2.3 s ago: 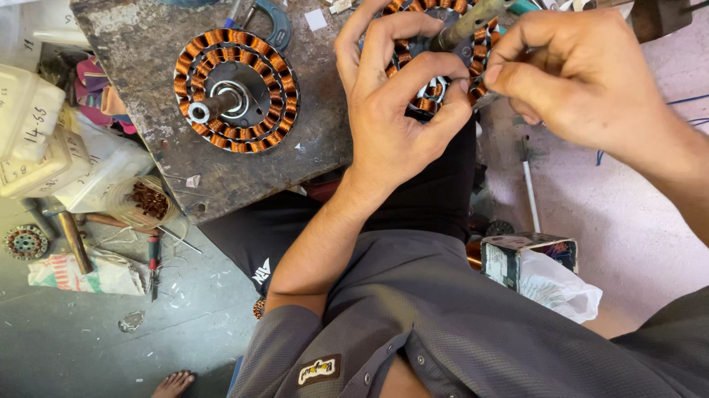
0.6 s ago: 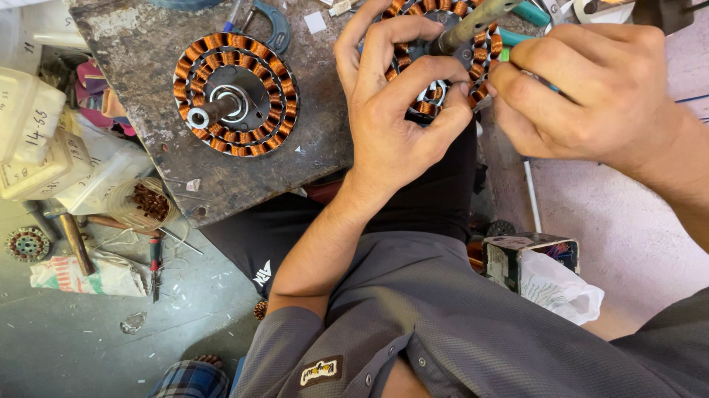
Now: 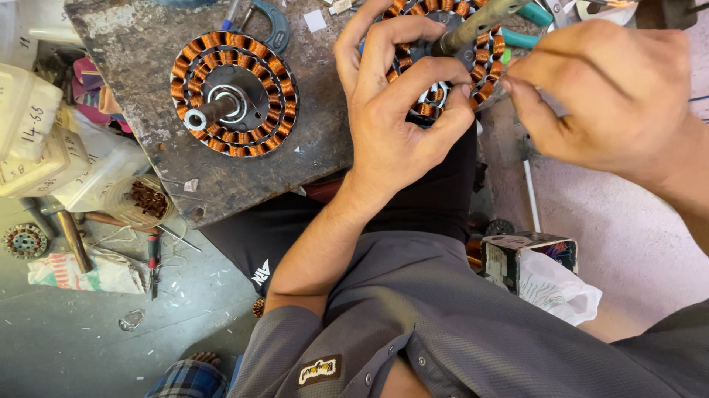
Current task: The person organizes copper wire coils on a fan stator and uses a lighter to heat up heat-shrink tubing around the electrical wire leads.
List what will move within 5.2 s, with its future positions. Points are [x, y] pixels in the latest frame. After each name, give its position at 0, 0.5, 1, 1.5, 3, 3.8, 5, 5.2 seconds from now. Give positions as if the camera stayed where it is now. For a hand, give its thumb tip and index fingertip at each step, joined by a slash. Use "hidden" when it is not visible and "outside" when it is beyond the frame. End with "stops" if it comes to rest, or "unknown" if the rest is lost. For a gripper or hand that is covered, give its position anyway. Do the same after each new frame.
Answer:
right hand: [511, 79]/[519, 67] [513, 80]/[503, 68] [502, 75]/[505, 70] [513, 76]/[522, 54] [473, 66]/[506, 65] [472, 77]/[482, 65] [478, 75]/[487, 64] [472, 72]/[484, 65]

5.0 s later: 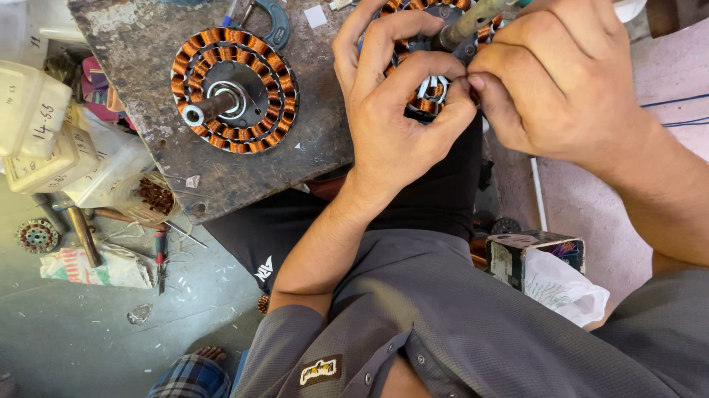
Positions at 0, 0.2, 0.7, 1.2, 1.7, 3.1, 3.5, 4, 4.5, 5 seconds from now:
right hand: [482, 74]/[491, 62] [475, 70]/[487, 63] [476, 69]/[499, 64] [505, 75]/[517, 67] [490, 63]/[505, 57] [474, 75]/[503, 67] [508, 77]/[516, 68] [504, 75]/[514, 68] [515, 84]/[516, 64] [494, 75]/[499, 69]

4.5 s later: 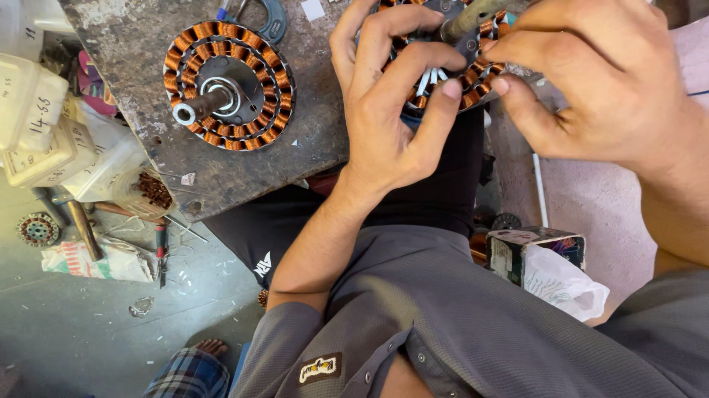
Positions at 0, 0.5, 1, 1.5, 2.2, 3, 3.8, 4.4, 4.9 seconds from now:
copper-wound fan stator with shaft and wire leads: [440, 42] [440, 42] [438, 45] [442, 43] [438, 44] [435, 46] [439, 45] [448, 45] [537, 27]
left hand: [450, 90]/[453, 65] [465, 80]/[462, 68] [463, 81]/[457, 68] [461, 84]/[462, 67] [457, 84]/[457, 72] [455, 79]/[453, 71] [457, 84]/[456, 73] [464, 80]/[466, 67] [526, 14]/outside
right hand: [516, 78]/[516, 57] [494, 69]/[499, 62] [479, 69]/[495, 60] [517, 55]/[536, 48] [520, 67]/[526, 58] [501, 70]/[502, 66] [504, 59]/[501, 54] [549, 45]/[560, 33] [475, 153]/[478, 143]

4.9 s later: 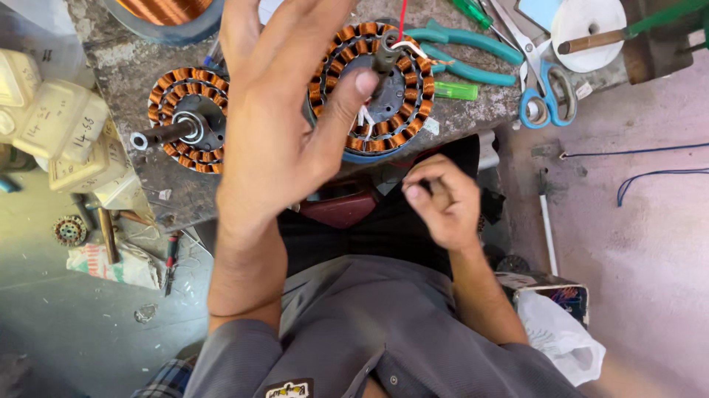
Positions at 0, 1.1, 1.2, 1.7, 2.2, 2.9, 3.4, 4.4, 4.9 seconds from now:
copper-wound fan stator with shaft and wire leads: [371, 88] [382, 82] [381, 82] [371, 87] [363, 83] [350, 86] stops
left hand: [363, 78]/[355, 15] [400, 49]/[376, 38] [405, 50]/[383, 34] [400, 69]/[378, 38] [370, 121]/[367, 111] [369, 120]/[367, 114] [369, 121]/[369, 116] [367, 117]/[360, 116] [366, 118]/[362, 116]
right hand: [408, 188]/[412, 179] [348, 204]/[350, 202] [347, 203]/[349, 202] [345, 204]/[347, 202] [407, 200]/[407, 186] [391, 118]/[386, 99] [388, 116]/[392, 96] [387, 113]/[382, 108] [390, 113]/[386, 107]

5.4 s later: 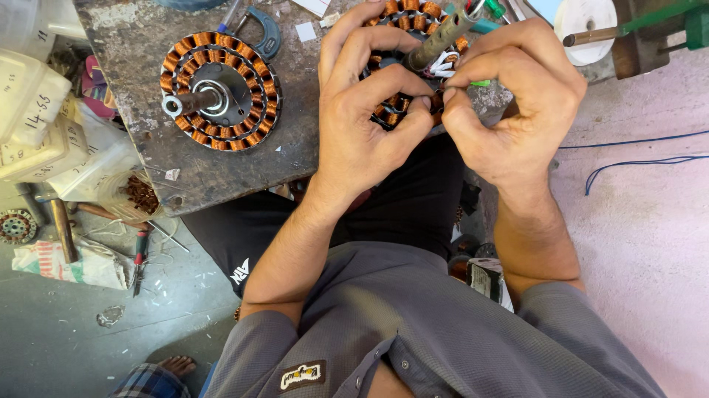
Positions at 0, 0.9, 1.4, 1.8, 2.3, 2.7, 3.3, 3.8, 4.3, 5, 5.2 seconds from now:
left hand: [421, 101]/[423, 99] [423, 100]/[422, 98] [422, 105]/[425, 102] [421, 103]/[419, 102] [426, 102]/[423, 98] [427, 102]/[426, 98] [430, 102]/[427, 98] [430, 104]/[428, 100] [430, 103]/[429, 98] [434, 103]/[433, 97] [442, 100]/[440, 88]
right hand: [459, 90]/[463, 81] [452, 98]/[454, 91] [471, 90]/[479, 81] [502, 85]/[523, 66] [445, 94]/[454, 84] [442, 98]/[451, 85] [447, 103]/[457, 94] [447, 99]/[460, 88] [446, 97]/[460, 92] [456, 96]/[478, 84] [459, 94]/[479, 86]

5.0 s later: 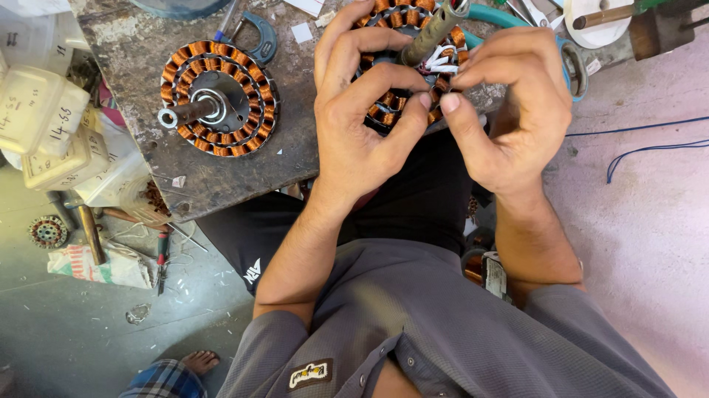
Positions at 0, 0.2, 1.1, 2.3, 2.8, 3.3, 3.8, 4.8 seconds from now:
copper-wound fan stator with shaft and wire leads: [408, 62] [405, 63] [401, 67] [407, 68] [421, 69] [412, 67] [403, 71] [398, 71]
left hand: [422, 98]/[420, 92] [429, 94]/[426, 82] [428, 101]/[427, 86] [440, 93]/[441, 80] [443, 87]/[446, 70] [423, 103]/[428, 91] [419, 106]/[416, 96] [417, 106]/[412, 99]
right hand: [444, 90]/[465, 75] [446, 88]/[465, 79] [444, 83]/[458, 67] [443, 98]/[463, 89] [454, 110]/[479, 102] [457, 118]/[473, 103] [450, 117]/[441, 87] [456, 102]/[444, 90]

